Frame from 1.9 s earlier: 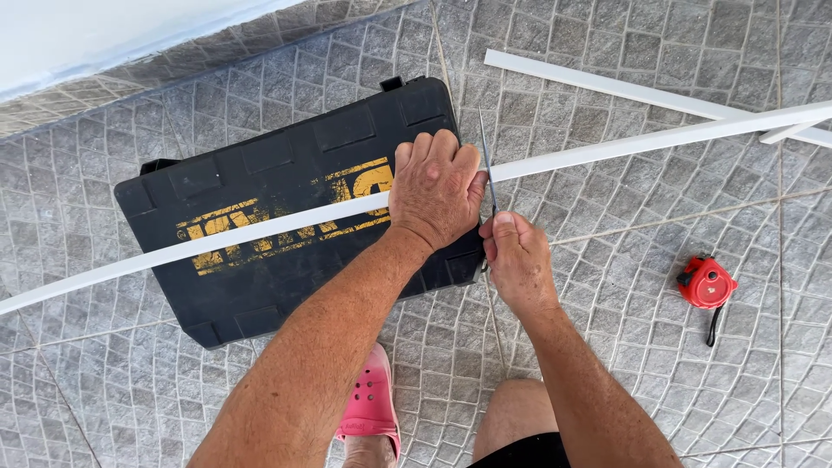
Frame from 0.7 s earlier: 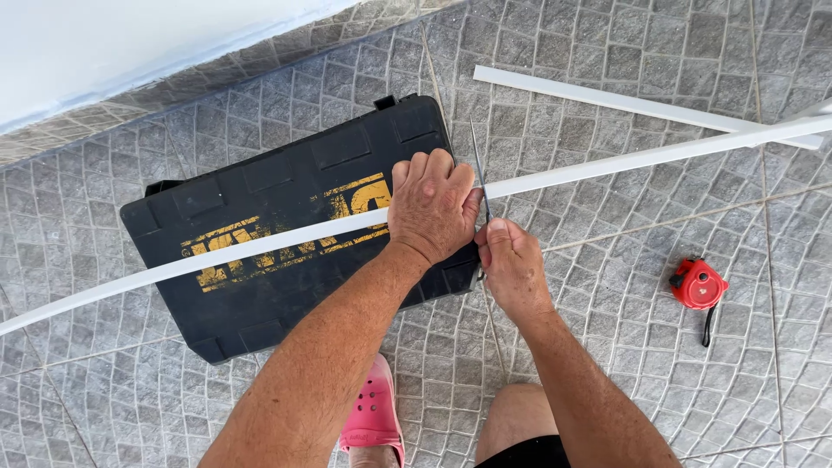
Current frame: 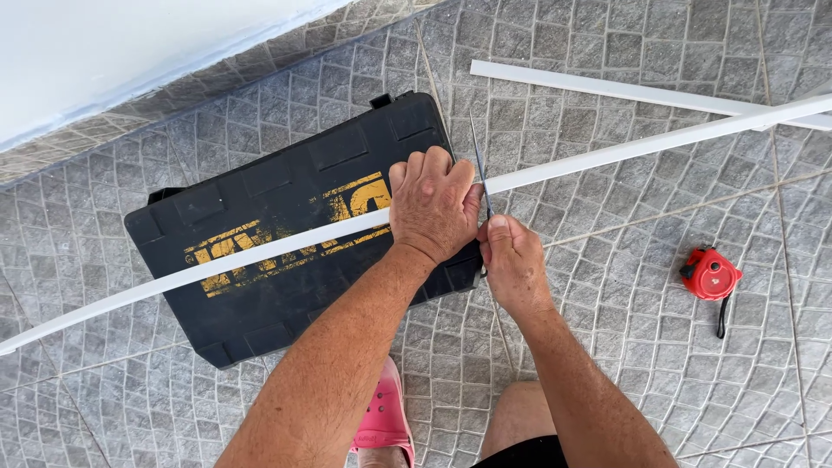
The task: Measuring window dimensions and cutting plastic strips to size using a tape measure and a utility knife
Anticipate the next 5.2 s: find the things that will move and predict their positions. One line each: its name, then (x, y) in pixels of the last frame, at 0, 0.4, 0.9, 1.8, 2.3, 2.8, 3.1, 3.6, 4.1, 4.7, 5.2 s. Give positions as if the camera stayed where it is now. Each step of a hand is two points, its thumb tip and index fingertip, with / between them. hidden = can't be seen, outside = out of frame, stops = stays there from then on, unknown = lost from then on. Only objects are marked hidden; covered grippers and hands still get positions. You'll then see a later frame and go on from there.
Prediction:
long white plastic strip: (312, 237) (316, 238) (319, 239) (315, 237) (309, 242) (309, 240) (308, 236) (307, 242) (305, 242) (307, 245) (294, 250)
metal knife: (486, 199) (487, 197) (487, 201) (493, 219) (490, 207) (488, 200) (493, 202) (490, 195) (494, 205) (497, 209) (498, 213)
right hand: (498, 217)/(476, 242) (497, 215)/(476, 240) (497, 221)/(476, 244) (504, 240)/(484, 264) (501, 227)/(483, 252) (498, 219)/(480, 245) (501, 220)/(481, 247) (502, 213)/(483, 240) (503, 226)/(486, 250) (509, 227)/(494, 260) (515, 232)/(496, 260)

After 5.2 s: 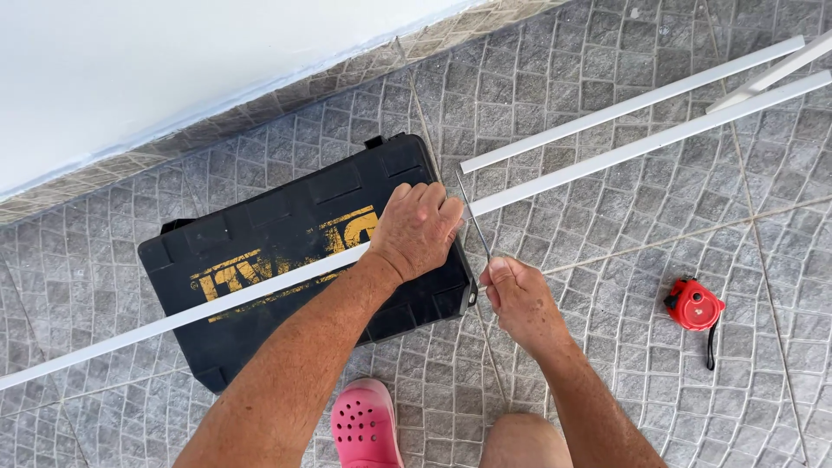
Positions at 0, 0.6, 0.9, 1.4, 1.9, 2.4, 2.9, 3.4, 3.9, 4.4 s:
long white plastic strip: (293, 277) (290, 279) (281, 278) (282, 279) (285, 277) (275, 284) (278, 283) (270, 286) stops
metal knife: (484, 243) (477, 219) (481, 227) (490, 245) (479, 214) (486, 226) (488, 226) (482, 214) (483, 219) (495, 235)
right hand: (499, 261)/(482, 287) (487, 232)/(474, 260) (488, 241)/(477, 270) (500, 266)/(489, 293) (488, 235)/(476, 255) (497, 248)/(484, 269) (497, 246)/(487, 268) (491, 233)/(480, 252) (494, 241)/(485, 258) (507, 259)/(494, 279)

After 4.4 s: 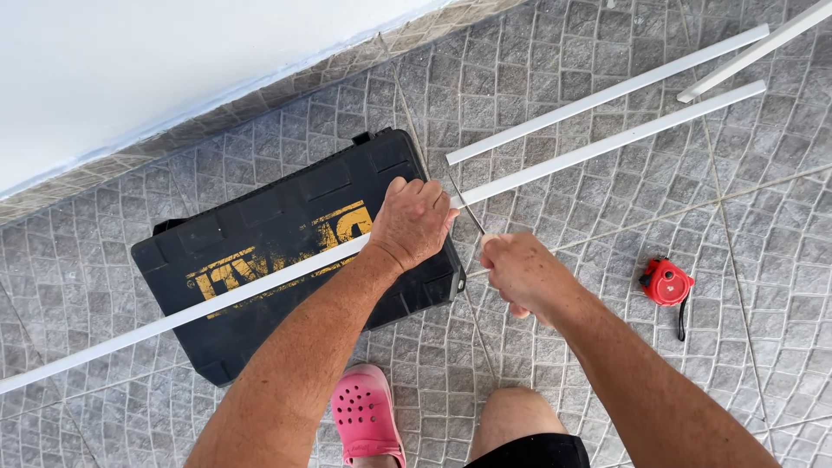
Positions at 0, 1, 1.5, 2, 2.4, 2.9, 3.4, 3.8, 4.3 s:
metal knife: (478, 227) (468, 205) (477, 221) (473, 209) (485, 228) (472, 224) (518, 266) (537, 277) hidden
left hand: (455, 211)/(439, 206) (455, 208)/(439, 206) (455, 207)/(439, 204) (456, 208)/(441, 208) (456, 207)/(440, 209) (464, 204)/(442, 211) (462, 215)/(441, 211) (460, 210)/(445, 201) (472, 214)/(458, 211)
right hand: (490, 250)/(479, 269) (481, 225)/(471, 243) (490, 238)/(477, 258) (479, 231)/(468, 247) (494, 250)/(482, 265) (480, 242)/(474, 256) (514, 278)/(524, 287) (534, 291)/(552, 285) (494, 209)/(495, 210)

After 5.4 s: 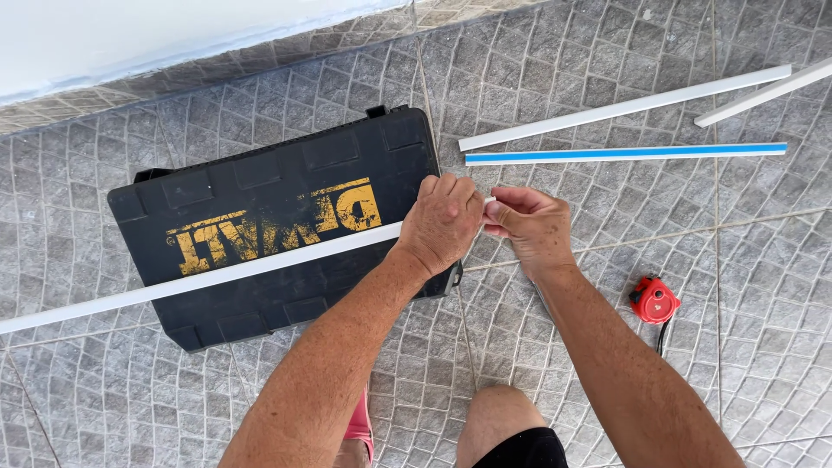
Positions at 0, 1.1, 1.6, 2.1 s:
long white plastic strip: (247, 269) (255, 270) (245, 271) (184, 290)
left hand: (481, 207)/(470, 208) (485, 206)/(471, 203) (479, 215)/(472, 208) (489, 219)/(484, 196)
right hand: (488, 204)/(495, 192) (505, 189)/(492, 198) (496, 198)/(488, 194) (488, 206)/(481, 201)

